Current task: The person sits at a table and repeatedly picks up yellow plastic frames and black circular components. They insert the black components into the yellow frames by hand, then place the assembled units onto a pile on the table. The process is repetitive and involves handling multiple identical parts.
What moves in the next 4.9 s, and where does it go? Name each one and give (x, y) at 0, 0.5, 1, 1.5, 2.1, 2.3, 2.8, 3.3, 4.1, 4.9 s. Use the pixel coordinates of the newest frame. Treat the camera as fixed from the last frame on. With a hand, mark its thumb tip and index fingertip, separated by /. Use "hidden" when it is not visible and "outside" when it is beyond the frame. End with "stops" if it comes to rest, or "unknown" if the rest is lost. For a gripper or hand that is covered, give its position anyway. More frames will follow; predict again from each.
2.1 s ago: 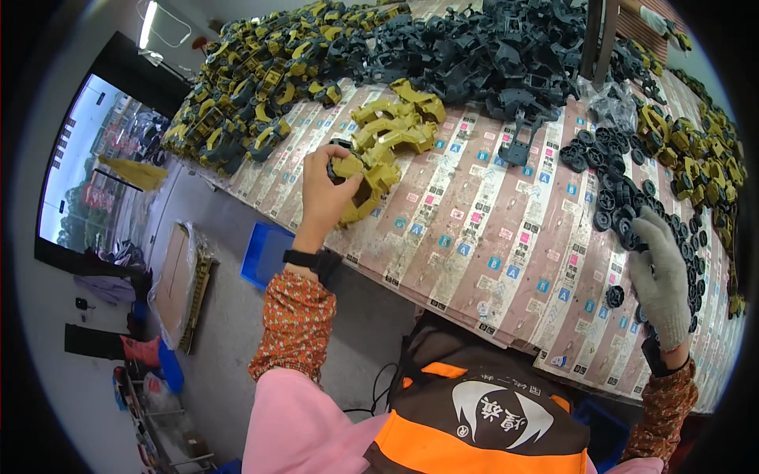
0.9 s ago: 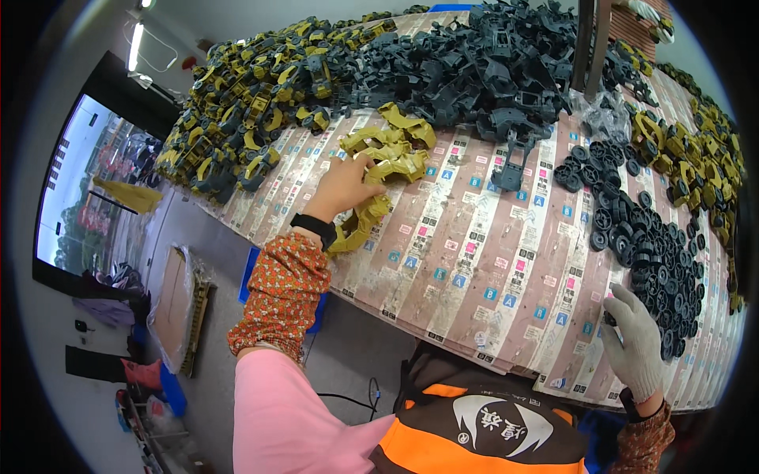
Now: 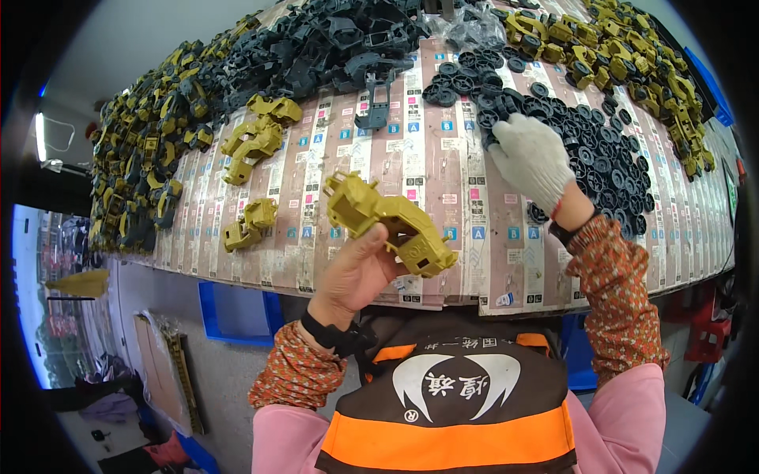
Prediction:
yellow plastic toy car frame: (389, 223) (404, 259) (431, 270) (452, 282) (436, 268) (424, 262) (412, 254) (420, 258) (473, 259) (451, 269)
black plastic wheel: (490, 136) (474, 170) (456, 233) (478, 264) (456, 228) (435, 218) (415, 208) hidden hidden hidden
black plastic wheel: (537, 213) (537, 213) (537, 213) (537, 213) (542, 213) (531, 223) (470, 281) (463, 284) hidden hidden
black plastic wheel: hidden hidden hidden hidden hidden hidden (584, 214) (584, 214) (584, 214) (565, 224)
left hand: (379, 227)/(403, 201) (398, 247)/(418, 235) (443, 264)/(424, 227) (469, 294)/(446, 243) (443, 251)/(441, 234) (429, 243)/(432, 233) (423, 238)/(409, 222) (450, 269)/(392, 224) (427, 244)/(441, 206) (460, 239)/(460, 218)
right hand: (502, 145)/(506, 140) (482, 181)/(472, 156) (463, 247)/(454, 215) (482, 280)/(473, 246) (546, 213)/(549, 200) (530, 233)/(532, 220) (474, 294)/(469, 269) (478, 303)/(467, 280) (520, 258)/(514, 245) (572, 233)/(574, 212)

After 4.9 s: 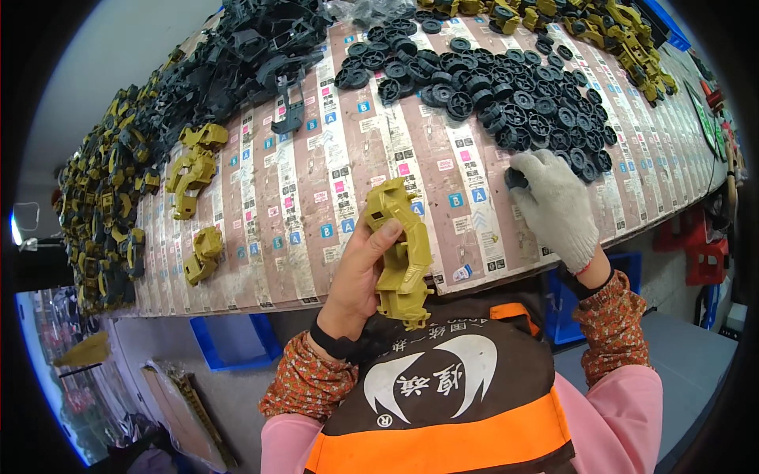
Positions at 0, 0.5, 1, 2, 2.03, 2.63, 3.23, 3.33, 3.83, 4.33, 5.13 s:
yellow plastic toy car frame: (400, 254) (412, 264) (418, 263) (417, 253) (415, 254) (390, 251) (374, 242) (373, 243) (365, 242) (373, 149) (505, 13)
yellow plastic toy car frame: (203, 256) (203, 256) (203, 256) (203, 256) (203, 256) (203, 256) (203, 256) (203, 256) (203, 256) (203, 256) (218, 244)
black plastic wheel: hidden hidden hidden (391, 206) (390, 208) (350, 206) hidden hidden hidden (316, 144) hidden
black plastic wheel: (516, 178) (447, 208) (447, 209) (433, 205) (432, 206) (398, 193) (362, 179) (364, 180) (359, 187) hidden hidden
black plastic wheel: hidden (557, 164) (557, 164) (557, 165) (555, 165) (526, 182) (431, 257) (428, 262) (425, 254) hidden hidden
left hand: (394, 221)/(396, 198) (414, 235)/(398, 195) (429, 244)/(393, 189) (431, 229)/(403, 174) (430, 229)/(402, 175) (385, 214)/(367, 176) (357, 209)/(333, 176) (359, 210)/(327, 176) (385, 235)/(291, 190) (372, 168)/(303, 126) (216, 261)/(196, 235)
right hand: (526, 187)/(522, 163) (464, 219)/(448, 190) (459, 217)/(446, 195) (573, 170)/(560, 146) (572, 171)/(559, 148) (549, 178)/(535, 153) (444, 268)/(429, 236) (438, 271)/(425, 238) (446, 280)/(429, 239) (406, 221)/(423, 159) (513, 10)/(511, 0)

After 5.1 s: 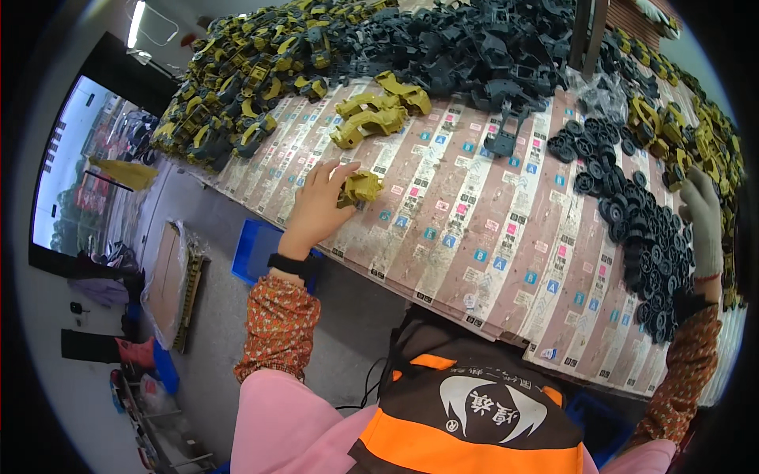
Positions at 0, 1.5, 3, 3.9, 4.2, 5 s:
yellow plastic toy car frame: (358, 188) (519, 315) (498, 283) (501, 279) (500, 280) (530, 310)
black plastic wheel: hidden (565, 291) (521, 239) (519, 237) (519, 240) hidden
black plastic wheel: hidden (628, 275) (623, 273) (555, 322) (555, 327) (559, 284)
left hand: (348, 201)/(347, 168) (543, 307)/(530, 267) (505, 246)/(514, 245) (517, 261)/(507, 242) (523, 275)/(497, 226) (543, 331)/(563, 276)
right hand: (688, 178)/(689, 166) (564, 303)/(574, 281) (621, 272)/(626, 259) (543, 334)/(547, 310) (543, 337)/(547, 309) (590, 321)/(598, 286)

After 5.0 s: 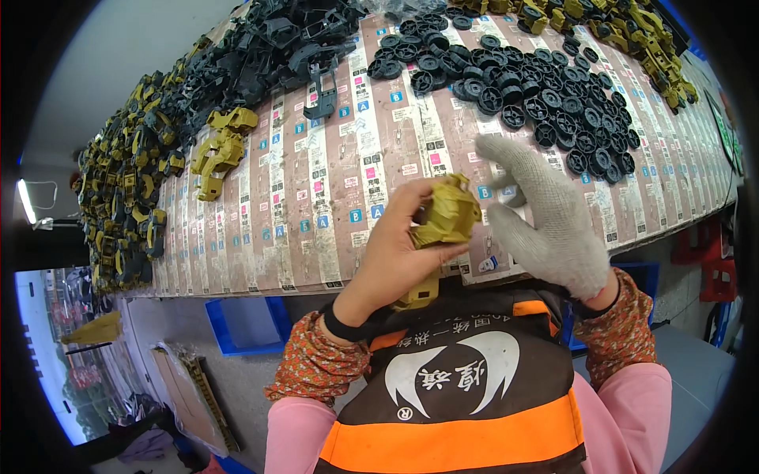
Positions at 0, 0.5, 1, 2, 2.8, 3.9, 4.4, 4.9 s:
yellow plastic toy car frame: (436, 237) (444, 195) (417, 223) (447, 242) (406, 230) (394, 217) (415, 148) outside
black plastic wheel: (416, 200) (396, 173) (405, 184) (422, 203) (367, 185) (342, 197) (357, 130) hidden
black plastic wheel: (544, 135) (544, 135) (544, 133) (474, 205) (409, 174) (387, 160) hidden hidden
black plastic wheel: (512, 117) (512, 117) (512, 117) (512, 117) (512, 118) (444, 237) hidden hidden
left hand: (462, 250)/(445, 184) (419, 213)/(414, 160) (419, 196)/(410, 171) (465, 240)/(427, 176) (404, 196)/(396, 178) (411, 199)/(341, 162) (425, 165)/(367, 116) (251, 137)/(227, 112)
right hand: (497, 212)/(482, 171) (493, 237)/(492, 216) (551, 140)/(556, 130) (484, 215)/(473, 190) (514, 111)/(521, 101) (470, 256)/(446, 228) (425, 217)/(438, 161) outside

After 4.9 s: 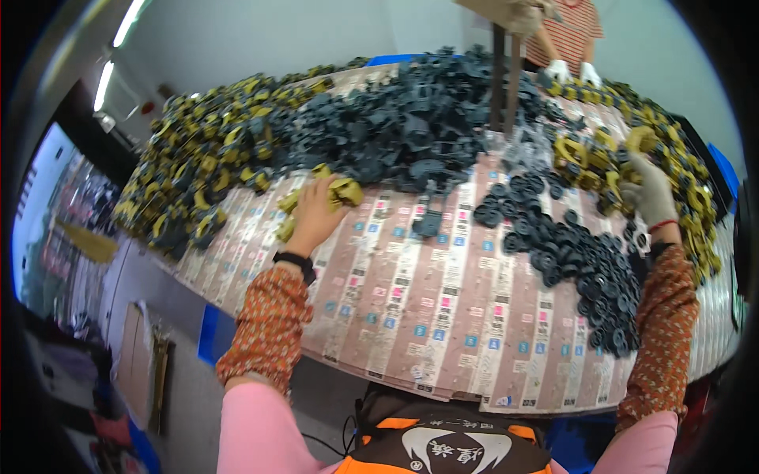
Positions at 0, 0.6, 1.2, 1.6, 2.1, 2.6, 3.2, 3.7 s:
yellow plastic toy car frame: (338, 187) (333, 207) (444, 318) (436, 310) (421, 322) (458, 360) (470, 372) (484, 380)
black plastic wheel: hidden hidden hidden (573, 347) (570, 348) (573, 345) (572, 347) (509, 352)
left hand: (345, 210)/(333, 175) (357, 221)/(359, 197) (407, 342)/(437, 339) (430, 321)/(424, 277) (426, 320)/(430, 302) (455, 340)/(466, 330) (461, 336)/(480, 344) (486, 356)/(487, 336)
right hand: (635, 151)/(629, 161) (601, 266)/(598, 246) (639, 316)/(643, 302) (596, 306)/(596, 282) (582, 354)/(582, 334) (579, 351)/(583, 336) (572, 355)/(577, 335) (524, 357)/(508, 342)

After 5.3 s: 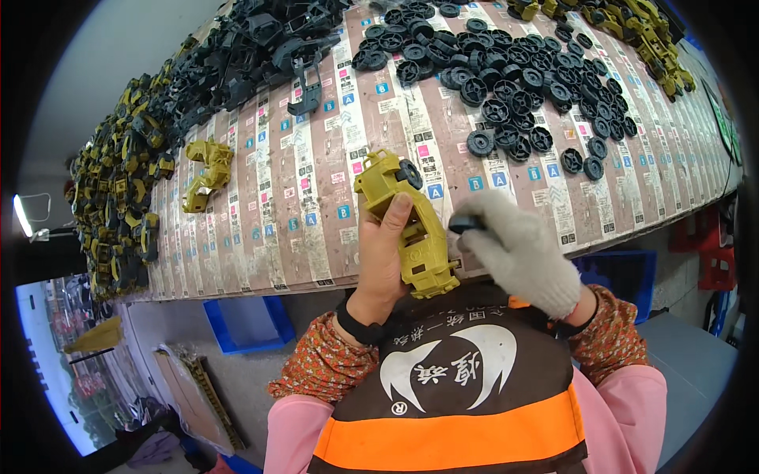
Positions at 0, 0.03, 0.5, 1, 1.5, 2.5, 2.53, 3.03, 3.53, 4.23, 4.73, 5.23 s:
yellow plastic toy car frame: (409, 225) (407, 225) (398, 220) (409, 224) (444, 267) (408, 237) (411, 238) (433, 240) (448, 247) (399, 225) (390, 218) (399, 213)
black plastic wheel: (409, 174) (407, 173) (394, 171) hidden hidden hidden hidden hidden hidden hidden hidden hidden
black plastic wheel: (466, 223) (462, 228) (456, 245) (461, 258) hidden hidden hidden (408, 202) (435, 210) (382, 196) (343, 186) (348, 187)
black plastic wheel: (480, 143) (480, 143) (480, 143) (480, 143) (480, 143) (443, 175) (441, 180) (464, 206) (438, 187) (403, 164) (387, 158) hidden
black plastic wheel: hidden hidden hidden hidden hidden (505, 140) (505, 140) (505, 140) (505, 140) (460, 196) (443, 241) (446, 240)
left hand: (400, 193)/(407, 184) (399, 193)/(406, 183) (398, 199)/(378, 181) (428, 218)/(379, 180) (457, 248)/(442, 188) (396, 206)/(401, 187) (403, 209)/(400, 185) (452, 238)/(409, 173) (468, 254)/(438, 177) (384, 196)/(400, 184) (381, 195)/(373, 173) (412, 206)/(351, 173)
right hand: (476, 230)/(470, 210) (472, 235)/(465, 214) (465, 261)/(457, 231) (468, 282)/(457, 251) (492, 232)/(467, 190) (461, 180)/(444, 152) (458, 186)/(439, 160) (470, 212)/(460, 179) (495, 218)/(479, 203) (471, 202)/(471, 187) (458, 256)/(449, 229) (450, 275)/(447, 231)

